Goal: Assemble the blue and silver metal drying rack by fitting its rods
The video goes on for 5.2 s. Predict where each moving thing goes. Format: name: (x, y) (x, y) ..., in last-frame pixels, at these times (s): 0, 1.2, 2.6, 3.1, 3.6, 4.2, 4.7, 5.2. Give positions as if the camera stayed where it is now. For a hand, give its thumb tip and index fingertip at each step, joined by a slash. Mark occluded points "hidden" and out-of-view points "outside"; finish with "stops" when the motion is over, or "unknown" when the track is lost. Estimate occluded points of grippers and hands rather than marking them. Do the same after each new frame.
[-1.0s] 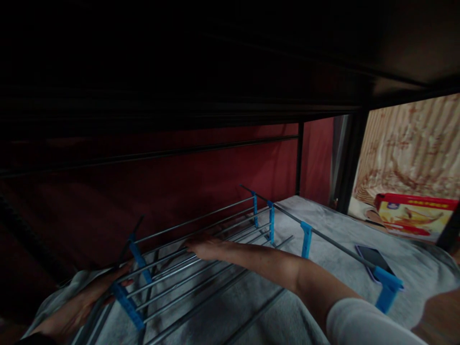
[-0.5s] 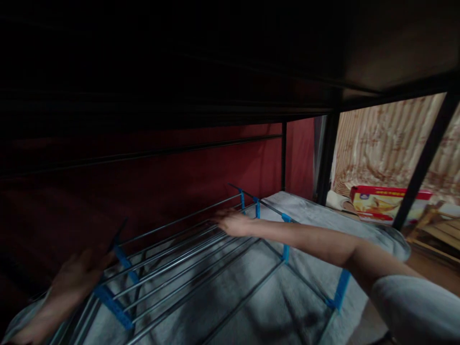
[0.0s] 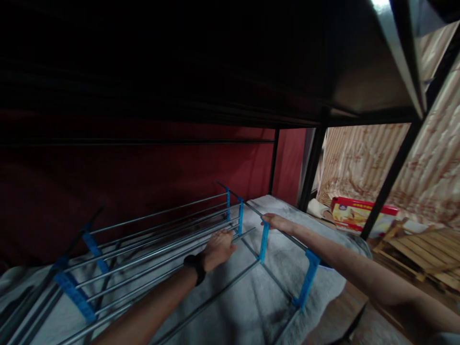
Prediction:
blue and silver drying rack: (190, 268) (193, 268) (187, 280) (191, 291) (192, 288) (189, 284) stops
silver metal rod: (180, 265) (184, 269) (184, 275) (192, 280) (192, 280) (199, 268) stops
left hand: (234, 247)/(234, 235) (249, 236)/(251, 232) (222, 237)/(221, 224) outside outside outside unknown
right hand: (261, 217)/(262, 223) (260, 218)/(260, 223) (261, 221)/(259, 223) (271, 225)/(263, 228) (222, 320)/(206, 300) (103, 339)/outside (98, 337)/outside (99, 337)/outside

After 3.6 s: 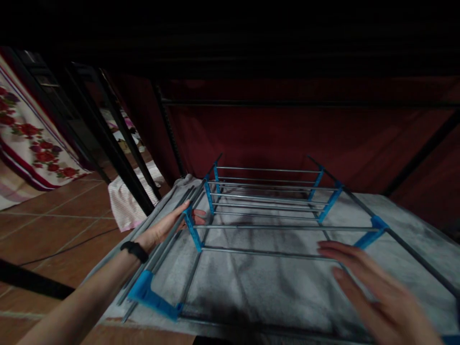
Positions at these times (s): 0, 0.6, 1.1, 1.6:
right hand: (313, 274)/(299, 249) (225, 225)/(217, 226) stops

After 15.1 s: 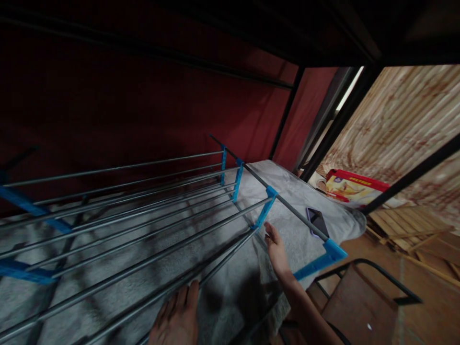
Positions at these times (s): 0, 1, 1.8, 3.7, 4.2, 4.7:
blue and silver drying rack: (165, 244) (165, 241) (165, 242) (156, 262) (156, 262) hidden
silver metal rod: (169, 311) (169, 292) (169, 289) (181, 285) (180, 288) (175, 295)
left hand: (177, 309)/(195, 285) (183, 283)/(193, 269) (184, 279)/(194, 267) outside unknown
right hand: (265, 238)/(264, 225) (259, 233)/(258, 219) (260, 235)/(257, 219) outside outside outside

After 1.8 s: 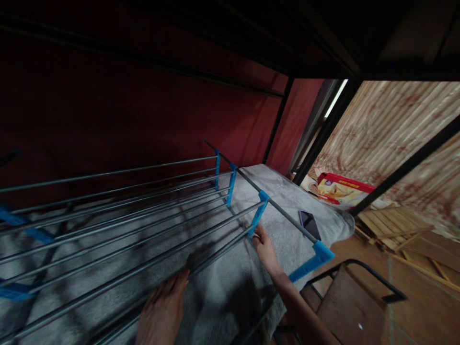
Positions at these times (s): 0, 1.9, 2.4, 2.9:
blue and silver drying rack: (157, 249) (146, 270) (146, 270) hidden
silver metal rod: (160, 299) (172, 294) (171, 297) (166, 305)
left hand: (176, 288)/(187, 274) outside unknown
right hand: (254, 239)/(250, 223) outside outside outside

